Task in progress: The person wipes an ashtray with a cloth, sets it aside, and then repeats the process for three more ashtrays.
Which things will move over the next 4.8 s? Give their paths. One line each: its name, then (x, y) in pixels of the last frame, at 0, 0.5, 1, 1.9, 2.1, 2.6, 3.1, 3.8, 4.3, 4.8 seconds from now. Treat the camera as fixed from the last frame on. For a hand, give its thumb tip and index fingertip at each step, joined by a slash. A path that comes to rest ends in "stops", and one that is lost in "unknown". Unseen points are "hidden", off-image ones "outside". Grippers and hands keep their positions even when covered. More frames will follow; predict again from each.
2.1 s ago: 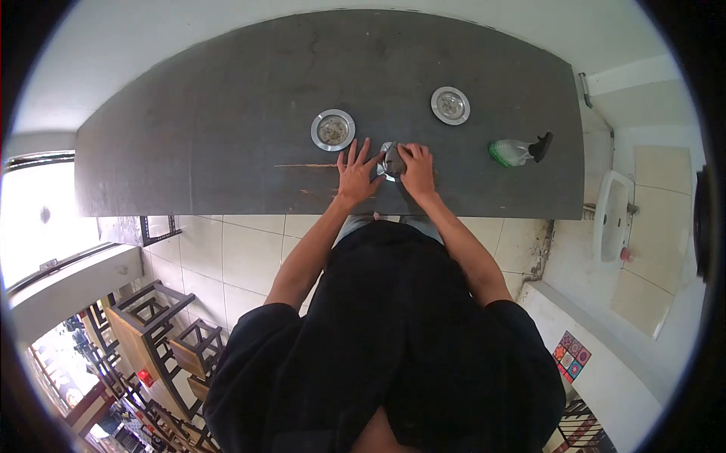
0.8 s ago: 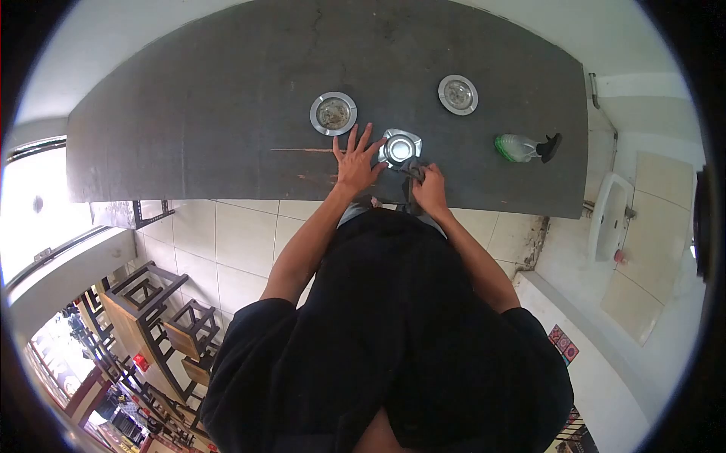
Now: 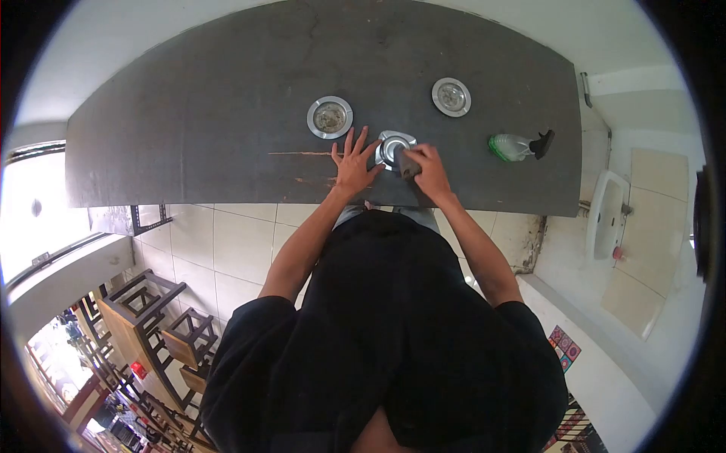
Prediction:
dark gray cloth: (407, 164) (377, 152) (379, 163) (407, 155) (411, 169) (391, 155) (410, 144) (425, 172) (410, 178) (413, 169)
left hand: (381, 168)/(380, 141) (378, 168)/(371, 134) (377, 179)/(378, 139) (380, 171)/(380, 142) (380, 171)/(380, 142) (379, 173)/(380, 142) (380, 171)/(380, 142) (379, 170)/(379, 137) (393, 157)/(374, 142) (383, 149)/(375, 144)
right hand: (413, 171)/(402, 151) (388, 156)/(379, 143) (390, 164)/(379, 150) (408, 159)/(412, 144) (413, 173)/(414, 161) (400, 169)/(391, 144) (418, 153)/(408, 129) (424, 159)/(424, 156) (409, 167)/(413, 160) (418, 155)/(415, 153)

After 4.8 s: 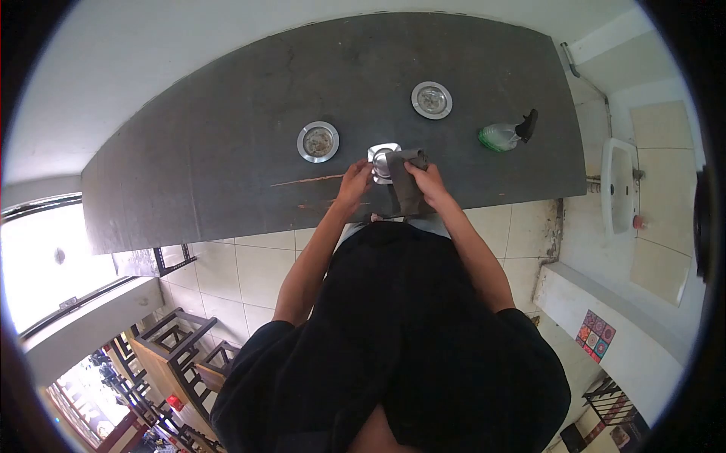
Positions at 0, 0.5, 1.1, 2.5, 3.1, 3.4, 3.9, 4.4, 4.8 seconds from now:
dark gray cloth: (405, 178) (389, 193) (407, 198) (416, 177) (405, 180) (407, 176) (406, 167) (413, 190) (415, 176)
left hand: (371, 164)/(366, 160) (359, 153)/(372, 154) (370, 170)/(367, 163) (383, 184)/(366, 153) (379, 186)/(376, 151) (387, 193)/(379, 157) (385, 192)/(389, 158) (388, 191)/(385, 161) (394, 193)/(381, 161)
right hand: (406, 163)/(404, 162) (405, 195)/(384, 182) (423, 201)/(402, 187) (426, 178)/(410, 163) (417, 187)/(401, 171) (417, 180)/(404, 169) (417, 170)/(402, 162) (424, 195)/(409, 178) (425, 178)/(410, 167)

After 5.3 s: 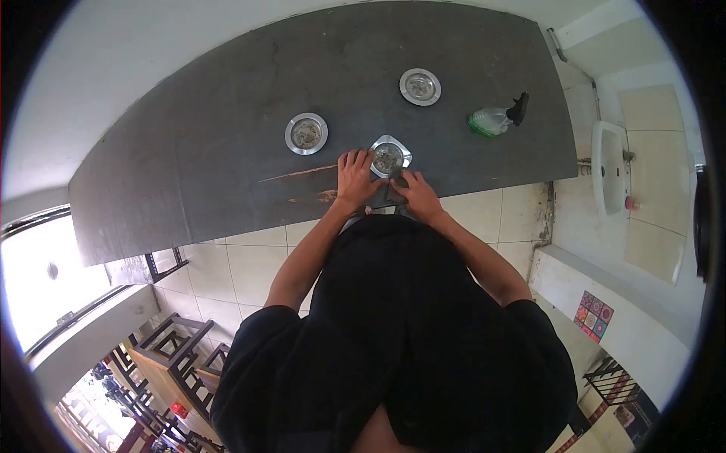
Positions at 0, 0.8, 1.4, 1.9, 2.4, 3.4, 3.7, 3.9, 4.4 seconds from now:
square metal ashtray: (389, 156) (388, 157) (380, 158) (306, 135) stops
dark gray cloth: (396, 188) (413, 187) (401, 184) (336, 151) (335, 152) (429, 117) (431, 113) stops
left hand: (385, 181)/(373, 150) (381, 166)/(369, 142) (367, 165)/(360, 157) (297, 140)/(284, 138) (295, 138)/(282, 135) (407, 77)/(394, 74) (411, 79)/(397, 77) (416, 79)/(400, 76) (412, 74)/(400, 77)
right hand: (407, 197)/(391, 182) (417, 181)/(419, 177) (406, 179)/(404, 167) (331, 143)/(330, 134) (330, 146)/(330, 138) (435, 107)/(438, 91) (437, 104)/(438, 90) (435, 106)/(436, 93) (441, 101)/(445, 85)

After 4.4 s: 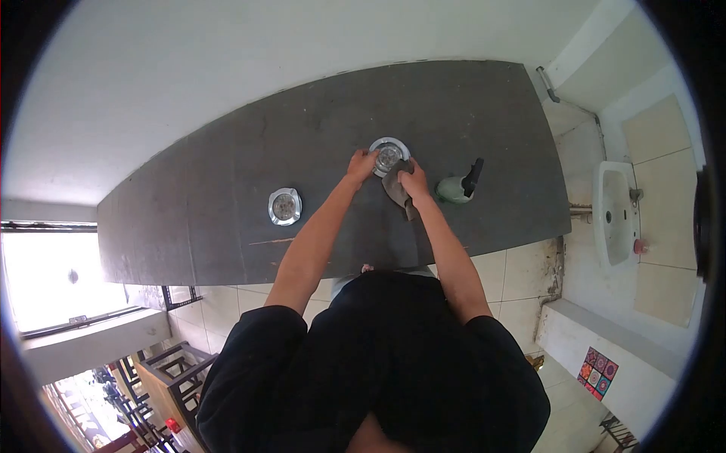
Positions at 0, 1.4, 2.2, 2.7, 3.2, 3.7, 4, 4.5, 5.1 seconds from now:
dark gray cloth: (396, 185) (407, 232) (380, 204) (399, 244) (404, 201) (398, 213) (407, 223) (391, 207) (425, 211)
round metal ashtray: (389, 156) (376, 214) (376, 216) (377, 213) (381, 215) stops
left hand: (376, 149)/(370, 151) (357, 228)/(352, 220) (376, 235)/(365, 203) (378, 235)/(367, 203) (382, 235)/(371, 200) stops
right hand: (400, 176)/(411, 156) (412, 223)/(410, 205) (389, 213)/(373, 190) (407, 249)/(396, 232) (413, 207)/(399, 190) (411, 218)/(394, 200) (418, 230)/(404, 209) (403, 212)/(389, 196) (424, 212)/(427, 191)

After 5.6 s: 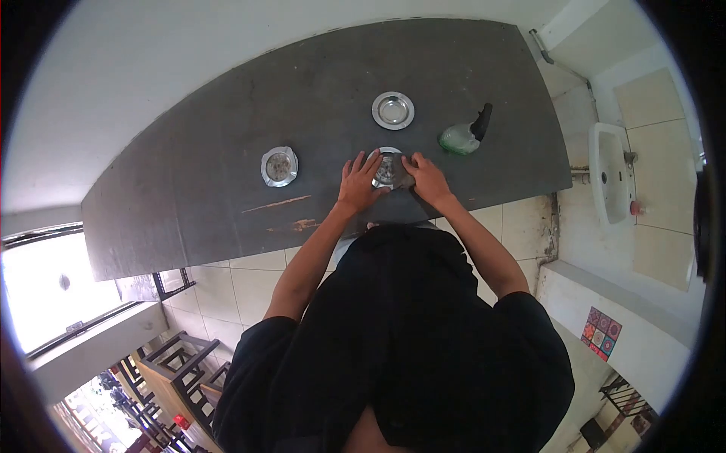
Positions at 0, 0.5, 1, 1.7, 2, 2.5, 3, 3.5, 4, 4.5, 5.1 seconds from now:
dark gray cloth: (403, 173) (408, 157) (414, 185) (411, 182) (423, 183) (404, 171) (423, 190) (417, 156) (436, 169) (418, 191) (424, 171)
round metal ashtray: (388, 169) (395, 172) (395, 172) (394, 170) (395, 172) (396, 174) (397, 175) stops
left hand: (386, 194)/(382, 158) (394, 191)/(382, 154) (392, 196)/(388, 159) (393, 196)/(384, 160) (398, 195)/(388, 159) (396, 199)/(390, 160) (401, 198)/(388, 160) (396, 201)/(394, 167) (403, 199)/(395, 162) (399, 201)/(395, 164) (398, 204)/(395, 167)
right hand: (414, 183)/(402, 159) (418, 167)/(409, 143) (427, 193)/(411, 172) (422, 190)/(406, 168) (430, 190)/(419, 170) (415, 179)/(400, 158) (432, 192)/(420, 173) (416, 160)/(422, 146) (432, 168)/(441, 156) (420, 192)/(422, 178) (419, 171)/(427, 157)

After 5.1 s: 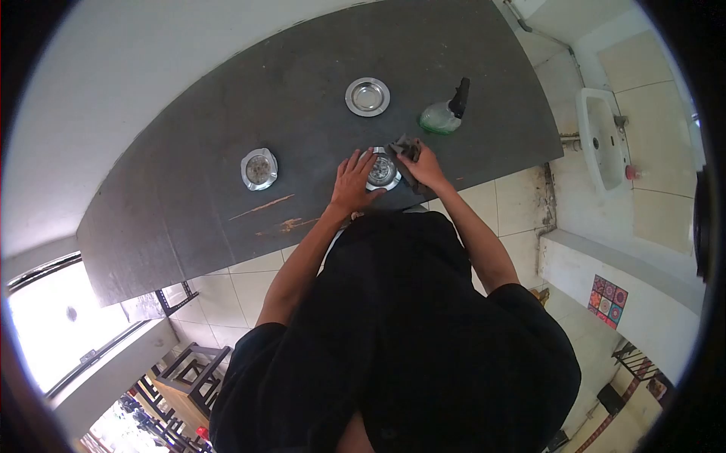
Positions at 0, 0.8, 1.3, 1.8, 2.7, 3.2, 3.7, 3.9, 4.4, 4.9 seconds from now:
dark gray cloth: (406, 155) (403, 163) (410, 168) (397, 182) (431, 170) (401, 152) (396, 156) (395, 155) (395, 145) (368, 163)
round metal ashtray: (380, 169) (380, 169) (379, 169) (382, 169) (381, 163) (358, 155) (365, 164) stops
left hand: (382, 192)/(375, 155) (378, 195)/(372, 156) (380, 196)/(372, 154) (382, 196)/(373, 155) (392, 189)/(384, 139) (377, 172)/(352, 132) (374, 192)/(348, 146) (372, 191)/(346, 148) (369, 190)/(343, 150) (358, 187)/(341, 159)
right hand: (400, 156)/(408, 140) (397, 163)/(406, 147) (398, 174)/(403, 157) (395, 190)/(397, 170) (432, 156)/(434, 154) (399, 133)/(402, 124) (390, 141)/(388, 143) (386, 147)/(393, 145) (384, 139)/(390, 137) (378, 168)/(359, 148)

